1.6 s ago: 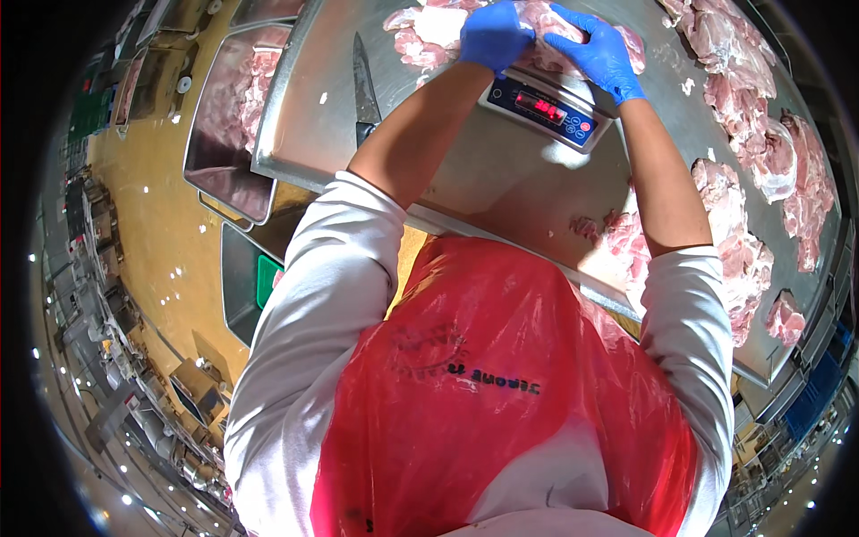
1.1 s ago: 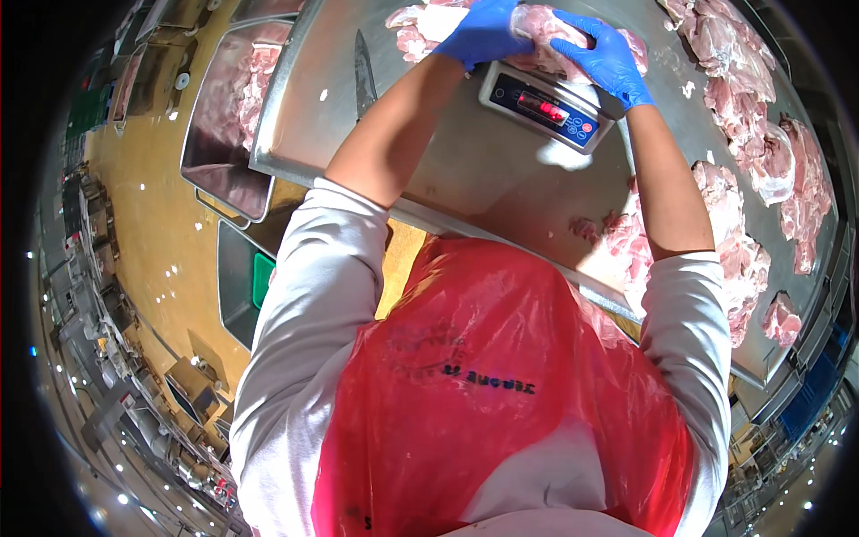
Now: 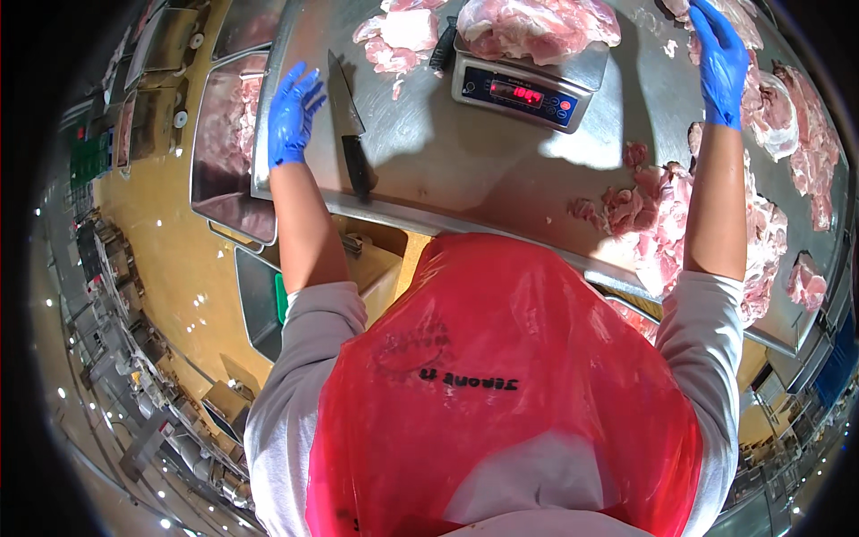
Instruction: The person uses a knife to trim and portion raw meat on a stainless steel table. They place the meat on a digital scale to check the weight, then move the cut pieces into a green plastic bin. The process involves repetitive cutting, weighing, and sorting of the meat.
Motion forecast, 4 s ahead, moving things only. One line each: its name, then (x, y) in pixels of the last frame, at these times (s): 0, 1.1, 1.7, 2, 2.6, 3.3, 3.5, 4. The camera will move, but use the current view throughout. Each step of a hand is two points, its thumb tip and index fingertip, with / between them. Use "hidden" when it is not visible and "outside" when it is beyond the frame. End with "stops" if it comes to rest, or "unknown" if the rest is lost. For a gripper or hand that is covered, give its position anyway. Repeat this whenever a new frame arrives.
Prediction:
rolled raw pork cut: (537, 27) (512, 60) (267, 303) (280, 375) (324, 311) (324, 311) (324, 311) hidden
large black-handled knife: (350, 128) (350, 128) (350, 128) (350, 128) (348, 105) (307, 110) (302, 118) (302, 118)
left hand: (309, 75)/(305, 64) (469, 35)/(484, 27) (260, 328)/(257, 326) (259, 366)/(257, 365) (371, 151)/(354, 145) (311, 139)/(306, 125) (254, 146)/(255, 127) (319, 91)/(314, 81)
right hand: (689, 13)/outside (499, 23)/(500, 15) (346, 272)/(304, 257) (462, 209)/(447, 189) (491, 173)/(481, 160) (237, 123)/(233, 121) (257, 88)/(257, 84) (283, 74)/(280, 68)

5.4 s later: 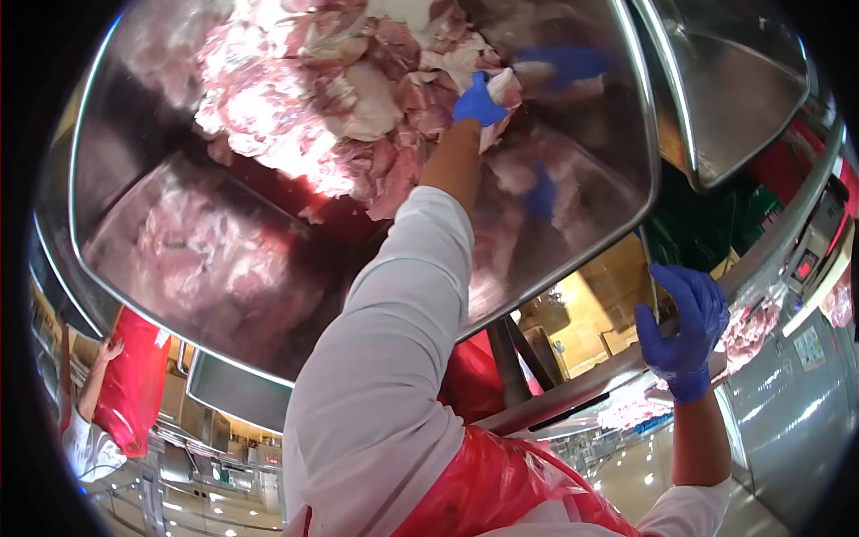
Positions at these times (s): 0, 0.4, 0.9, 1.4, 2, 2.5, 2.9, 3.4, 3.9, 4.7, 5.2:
large black-handled knife: (599, 394) (599, 394) (599, 394) (599, 394) (599, 394) (599, 394) (605, 391) (613, 387) (621, 383) (692, 447) (675, 453)
large raw pork slab: hidden hidden hidden (384, 158) (397, 132) (536, 396) (696, 458) (703, 408) stops
fatty raw pork piece: (494, 101) (510, 154) (412, 16) (372, 69) hidden hidden hidden hidden hidden hidden hidden
left hand: (507, 111)/(485, 78) (503, 152)/(507, 135) outside (345, 121)/(340, 105) (393, 115)/(382, 108) (450, 413)/(463, 364) (700, 441)/(705, 426) (741, 394)/(753, 374) (525, 362)/(541, 334) (684, 433)/(690, 428) (653, 436)/(678, 427)
right hand: (641, 303)/(657, 269) (639, 302)/(655, 267) (638, 305)/(656, 269) (636, 293)/(654, 260) (638, 286)/(658, 257) (727, 373)/(720, 294) (696, 447)/(714, 434) (679, 400)/(689, 396) (646, 421)/(650, 417) (690, 396)/(694, 391) (691, 394)/(694, 391)

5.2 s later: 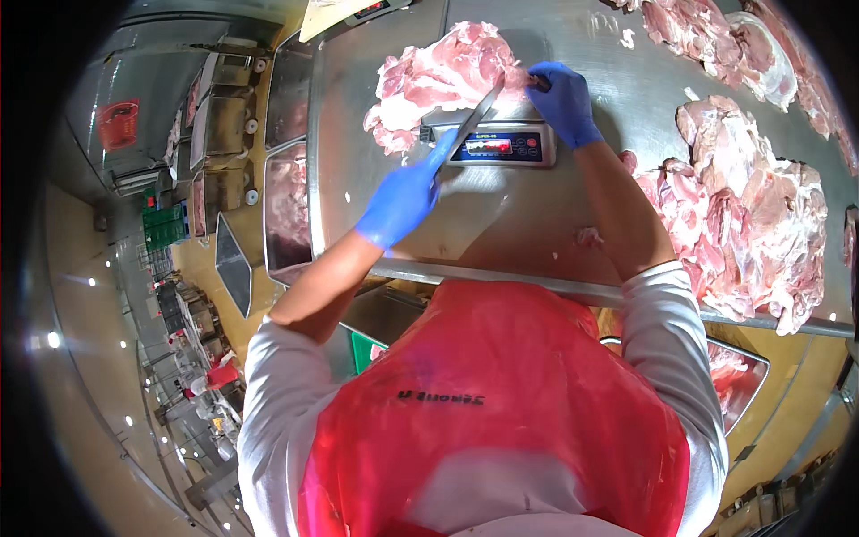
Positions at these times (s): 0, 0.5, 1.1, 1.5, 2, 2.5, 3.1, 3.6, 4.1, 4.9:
large black-handled knife: (463, 132) (500, 96) (330, 151) (380, 91) (422, 95) (522, 77) (512, 97) (382, 150) (351, 121) (487, 91)
small pork trimming: hidden (557, 68) (622, 164) hidden hidden hidden hidden hidden hidden hidden
small pork trimming: hidden hidden hidden hidden hidden hidden (535, 101) (625, 167) hidden hidden
left hand: (436, 173)/(456, 124) (482, 138)/(493, 91) (365, 169)/(323, 136) (406, 109)/(404, 87) (440, 125)/(441, 103) (505, 129)/(517, 81) (491, 143)/(505, 95) (411, 176)/(399, 144) (367, 125)/(370, 129) (457, 101)/(500, 80)
right hand: (529, 84)/(531, 78) (573, 71)/(576, 65) (698, 139)/(697, 123) (512, 71)/(510, 49) (509, 101)/(517, 72) (538, 103)/(546, 94) (532, 102)/(534, 95) (670, 148)/(668, 126) (499, 93)/(482, 69) (516, 67)/(498, 58)

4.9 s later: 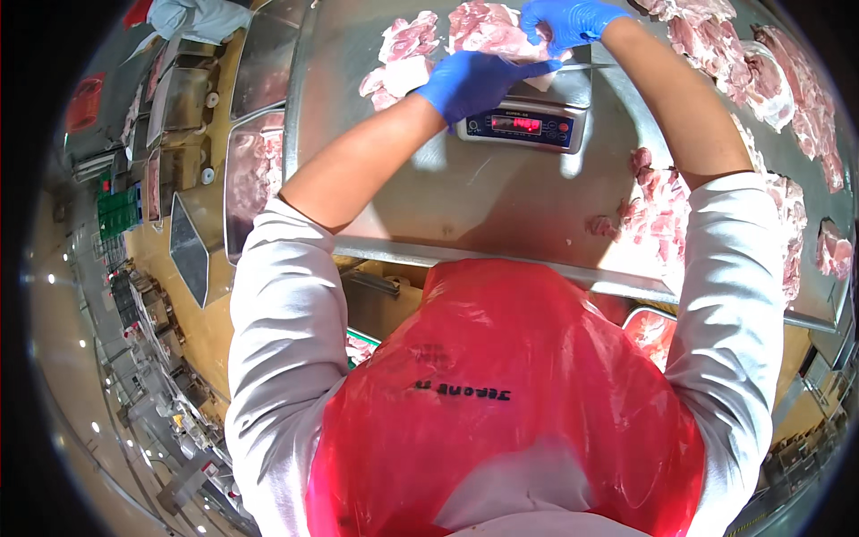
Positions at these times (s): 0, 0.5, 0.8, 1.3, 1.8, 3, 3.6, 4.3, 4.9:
large black-handled knife: (544, 68) (488, 109) (523, 194) (623, 228) (426, 70) (564, 59) (573, 69) (555, 80) (456, 83)
large raw pork slab: (494, 32) (503, 38) (512, 42) (512, 42) (512, 42) (514, 38) (521, 39) (522, 46) (522, 46)
thin pale fat trimming: hidden (518, 101) (558, 190) hidden hidden hidden hidden hidden hidden
small pork trimming: hidden hidden hidden hidden hidden (569, 80) (576, 90) (577, 108) (704, 146)
left hand: (498, 72)/(550, 60) (460, 145)/(477, 103) (486, 233)/(505, 188) (608, 243)/(625, 207) (454, 119)/(447, 97) (540, 113)/(542, 60) (524, 116)/(552, 70) (514, 127)/(544, 85) (454, 134)/(444, 80)
right hand: (559, 52)/(539, 39) (549, 40)/(538, 33) (570, 24)/(547, 7) (646, 241)/(660, 196) (626, 89)/(621, 61) (573, 77)/(577, 72) (582, 97)/(584, 80) (571, 104)/(578, 99) (712, 164)/(721, 148)

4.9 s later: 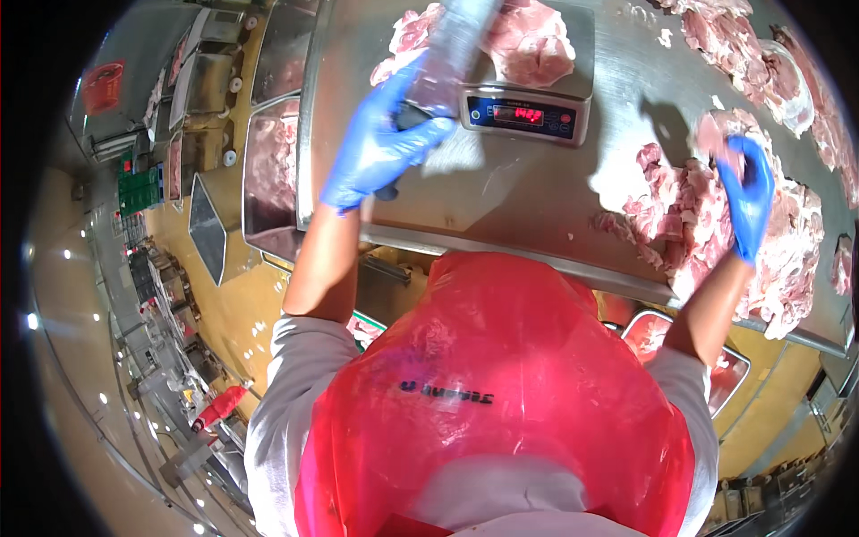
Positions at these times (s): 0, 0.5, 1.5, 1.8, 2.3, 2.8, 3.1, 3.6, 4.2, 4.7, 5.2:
large black-handled knife: (443, 74) (363, 83) (388, 97) (425, 152) (366, 121) (401, 144) (377, 110) (421, 105) (453, 130) (357, 173) (351, 148)
large raw pork slab: (529, 43) (529, 43) (529, 43) (529, 43) (522, 38) (494, 33) (485, 32) (485, 35) (487, 46) (495, 57) (495, 57)
left hand: (441, 124)/(431, 72) (383, 122)/(381, 94) (405, 142)/(401, 117) (418, 189)/(419, 165) (352, 158)/(350, 119) (386, 170)/(398, 126) (346, 135)/(374, 93) (415, 113)/(437, 85) (455, 141)/(472, 118) (357, 193)/(349, 178) (488, 195)/(504, 178)
right hand: (720, 158)/(729, 141) (688, 60)/(682, 38) (597, 16)/(589, 5) (661, 103)/(656, 87) (516, 22)/(487, 1) (525, 21)/(533, 9) (483, 4)/outside (498, 17)/(494, 9) (507, 18)/(503, 10) (616, 221)/(614, 206) (523, 208)/(525, 201)

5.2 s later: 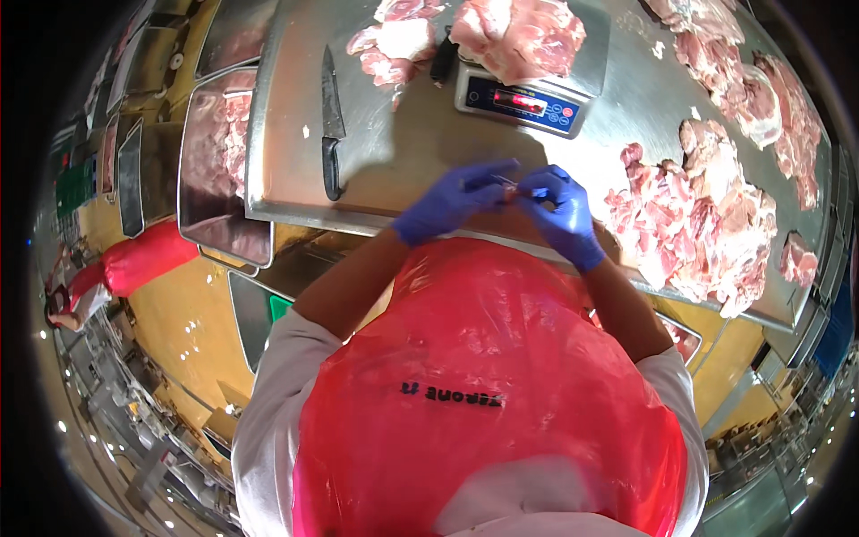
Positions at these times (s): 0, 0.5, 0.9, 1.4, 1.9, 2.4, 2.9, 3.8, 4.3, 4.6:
large raw pork slab: (518, 36) (512, 34) (500, 35) (515, 22) (506, 25) (508, 25) (532, 34) (524, 32) (519, 24) (522, 31)
left hand: (488, 182)/(503, 165) (494, 69)/(495, 56) (514, 65)/(511, 63) (539, 55)/(533, 60) (531, 65)/(525, 64) (534, 48)/(530, 44) (452, 29)/(450, 19) (535, 59)/(534, 59) (538, 41)/(540, 40) (537, 65)/(539, 62)
right hand: (524, 198)/(527, 190) (571, 9)/(572, 1) (538, 9)/outside (553, 9)/(551, 4) (549, 7)/(546, 4) (542, 4)/outside (604, 6)/outside (554, 14)/(555, 4) (545, 6)/outside (553, 11)/(554, 3)

